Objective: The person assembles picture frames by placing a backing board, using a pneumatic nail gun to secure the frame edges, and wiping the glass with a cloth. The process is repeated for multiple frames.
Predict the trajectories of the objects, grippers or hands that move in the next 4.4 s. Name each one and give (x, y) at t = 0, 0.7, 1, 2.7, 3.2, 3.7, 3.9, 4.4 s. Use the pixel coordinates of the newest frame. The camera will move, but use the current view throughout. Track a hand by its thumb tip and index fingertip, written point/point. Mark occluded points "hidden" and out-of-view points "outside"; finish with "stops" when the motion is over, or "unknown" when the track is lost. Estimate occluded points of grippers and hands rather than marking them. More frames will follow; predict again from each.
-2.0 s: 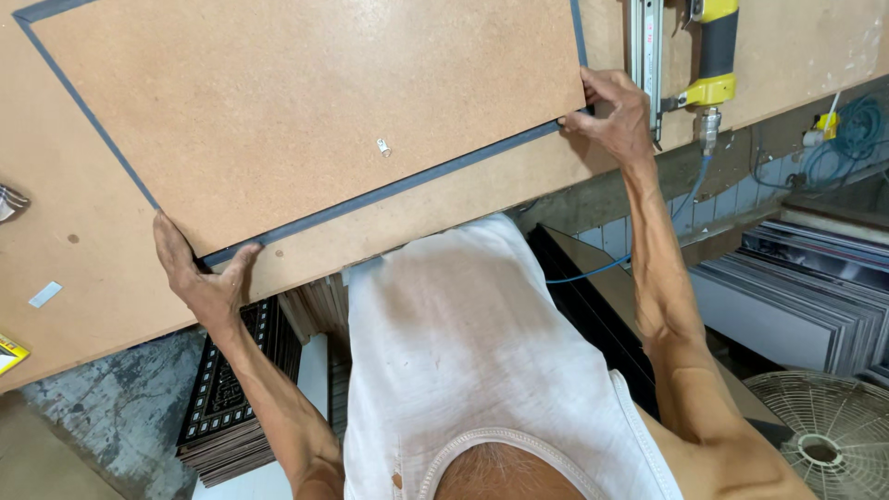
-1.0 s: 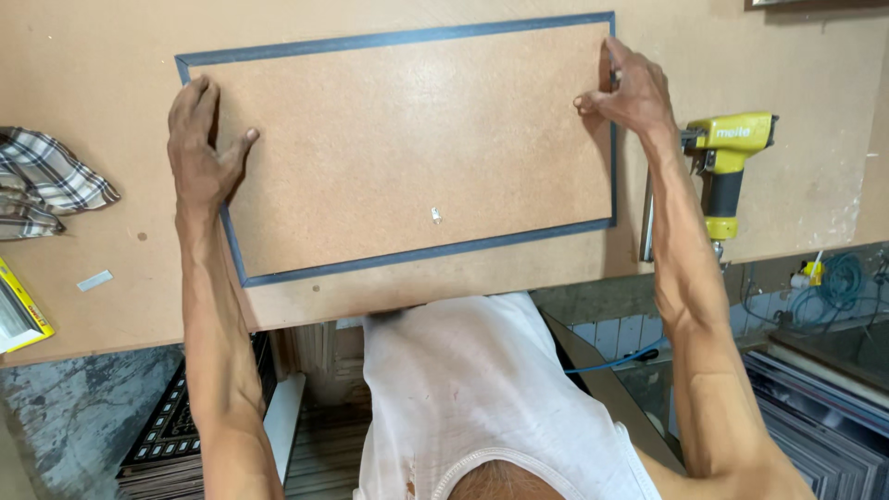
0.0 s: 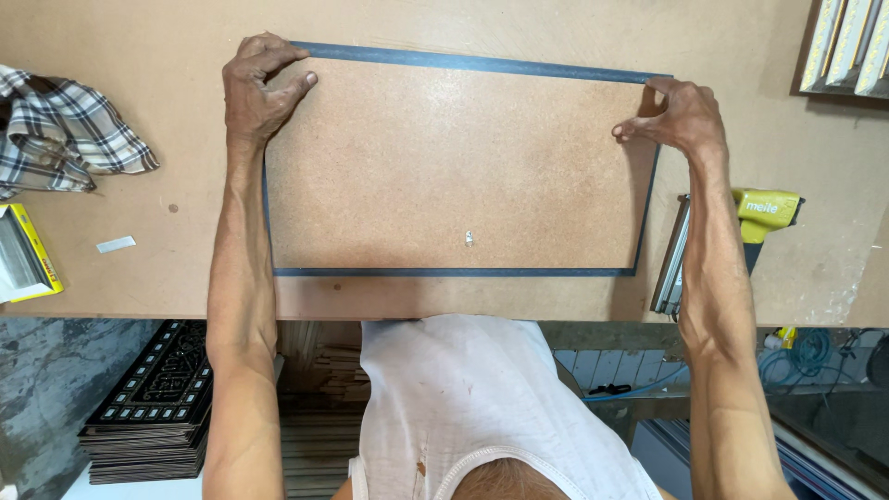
yellow pneumatic nail gun: (750, 233) (750, 233) (750, 233) (690, 310) (679, 308) (702, 260) (706, 227) (702, 220)
left hand: (324, 74)/(312, 48) (343, 258)/(270, 208) (338, 255)/(269, 209) (642, 151)/(634, 143) unknown
right hand: (610, 135)/(642, 95) (373, 110)/(370, 38) (367, 114)/(365, 42) (695, 335)/(693, 294) (684, 337)/(686, 299) (705, 295)/(713, 256) (711, 263)/(723, 225) (709, 259)/(725, 212)

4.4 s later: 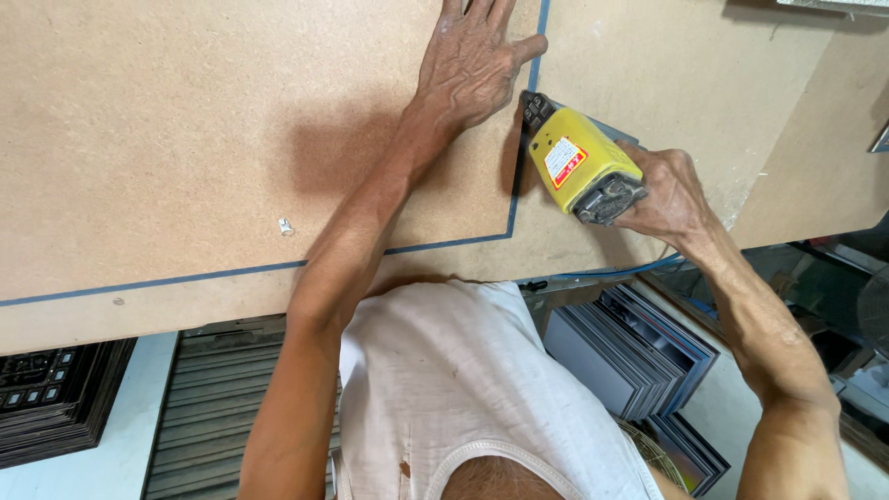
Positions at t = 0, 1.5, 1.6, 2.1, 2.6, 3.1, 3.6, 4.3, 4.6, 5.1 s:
picture frame with gray back and white-gold front: (257, 111) (257, 111) (257, 111) (250, 116) (239, 136) (225, 135) (143, 117) (131, 121) (120, 119) (133, 125)
brown backing board with black calligraphy face: (257, 111) (257, 111) (257, 111) (250, 116) (239, 136) (225, 135) (144, 123) (133, 128) (113, 121) (128, 142)
yellow pneumatic nail gun: (583, 164) (664, 240) (669, 252) (612, 195) (567, 60) (558, 45) (296, 6) (184, 24) outside outside
left hand: (503, 45)/(539, 46) (496, 137)/(502, 116) (490, 126)/(499, 89) outside (28, 36)/outside (26, 51)/outside (36, 33)/outside (69, 34)/outside (90, 15)/outside (112, 2)/outside
right hand: (592, 204)/(614, 145) (609, 264)/(618, 222) (607, 269)/(611, 229) (579, 199)/(574, 158) (574, 106)/(569, 71) (569, 113)/(569, 75) (411, 108)/(401, 63) (358, 130)/(349, 78) (205, 96)/(185, 32) (121, 67)/(99, 0)

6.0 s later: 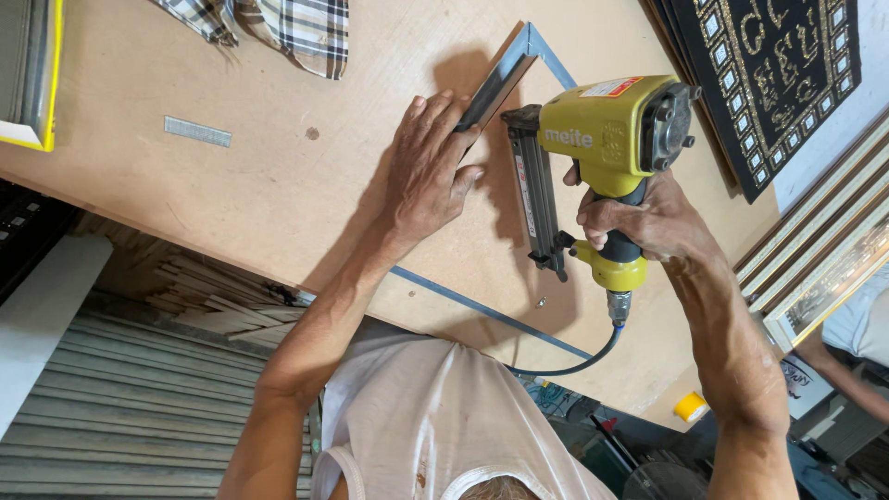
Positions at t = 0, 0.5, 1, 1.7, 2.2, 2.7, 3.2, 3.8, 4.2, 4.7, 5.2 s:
picture frame with gray back and white-gold front: (556, 229) (555, 232) (534, 232) (541, 247) (543, 244) (546, 250) (518, 267) stops
brown backing board with black calligraphy face: (556, 229) (555, 232) (534, 232) (541, 247) (543, 244) (546, 250) (518, 267) stops
yellow pneumatic nail gun: (603, 167) (592, 182) (529, 244) (514, 325) (505, 338) (524, 359) (561, 389) (595, 411) (615, 420) (613, 415) (630, 408)
left hand: (482, 173)/(478, 133) (468, 187)/(461, 153) (426, 236)/(420, 213) (413, 252)/(438, 244) (409, 240)/(439, 243) (423, 264)/(434, 243) (481, 304)/(503, 293) (502, 314)/(525, 297) (538, 328)/(557, 317) (532, 334)/(555, 318) (528, 334)/(557, 316)
right hand: (589, 229)/(576, 183) (576, 247)/(564, 204) (530, 297)/(510, 255) (507, 367)/(502, 344) (487, 373)/(485, 354) (498, 388)/(498, 369) (519, 411)/(521, 380) (549, 432)/(553, 401) (566, 436)/(571, 405) (565, 434)/(569, 405) (591, 423)/(591, 396)

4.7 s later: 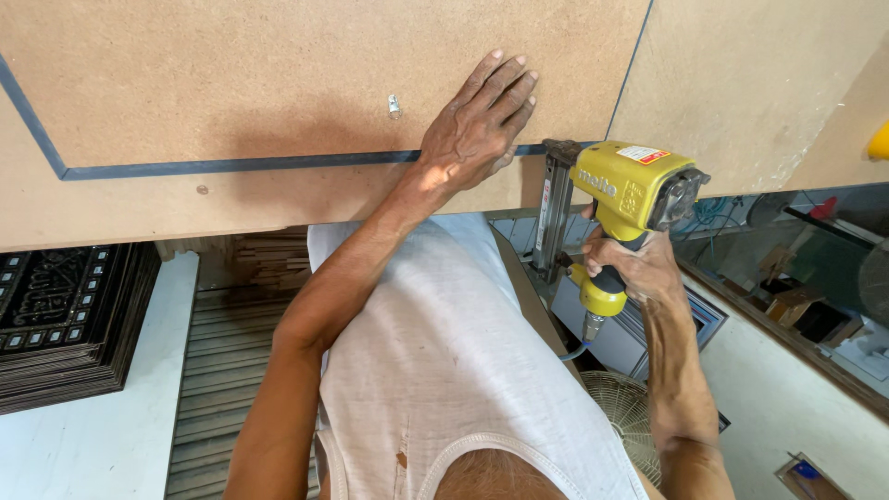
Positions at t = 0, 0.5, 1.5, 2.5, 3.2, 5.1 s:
picture frame with gray back and white-gold front: (333, 62) (333, 62) outside outside outside hidden
brown backing board with black calligraphy face: (333, 62) (333, 62) outside outside outside hidden
yellow pneumatic nail gun: (622, 201) (678, 175) (718, 87) stops
left hand: (510, 144)/(528, 102) (503, 146)/(526, 97) outside outside (531, 39)/(568, 27) unknown
right hand: (593, 255)/(591, 214) (647, 223)/(639, 186) outside (789, 80)/(789, 76) outside unknown

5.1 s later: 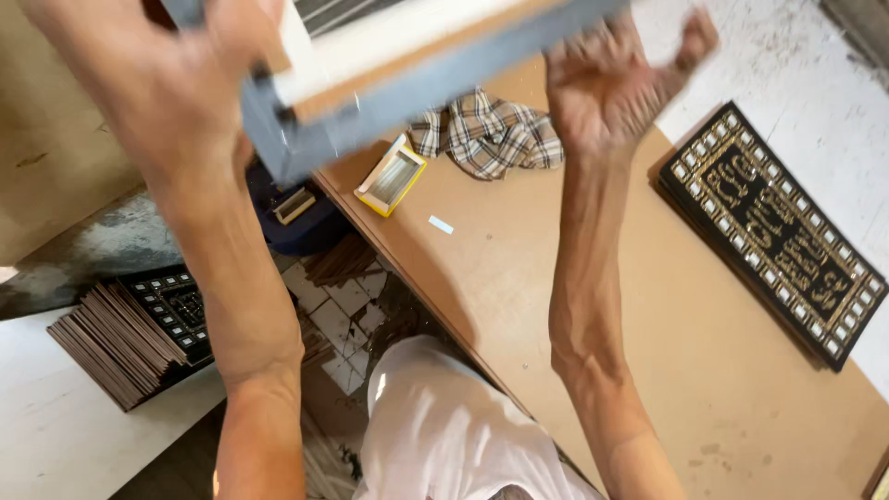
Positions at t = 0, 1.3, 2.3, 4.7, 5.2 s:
plaid cloth: (486, 135) (580, 291) (616, 375) (548, 352) (568, 368)
gray-backed picture frame with glass and white liner: (389, 56) (629, 364) (613, 364) hidden hidden
right hand: (699, 45)/(639, 24) (613, 440)/(630, 416) (583, 384)/(619, 346) (549, 371)/(556, 330) (554, 376)/(572, 343)

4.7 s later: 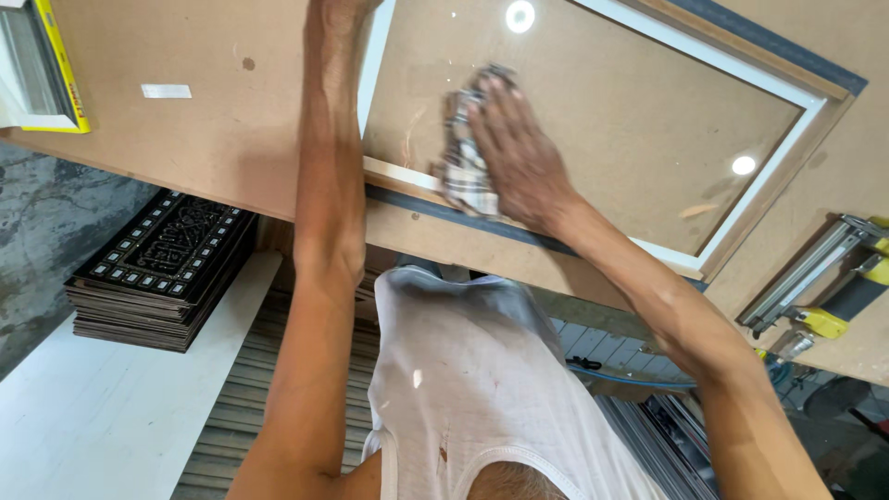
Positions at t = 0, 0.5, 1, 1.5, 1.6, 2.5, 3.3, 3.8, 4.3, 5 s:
plaid cloth: (475, 146) (514, 148) (415, 81) (689, 168) (648, 154) (639, 216) outside outside stops
right hand: (495, 162)/(479, 105) (509, 161)/(514, 107) (382, 63)/outside (654, 162)/(738, 115) (618, 157)/(686, 88) (610, 192)/(680, 197) outside outside outside outside

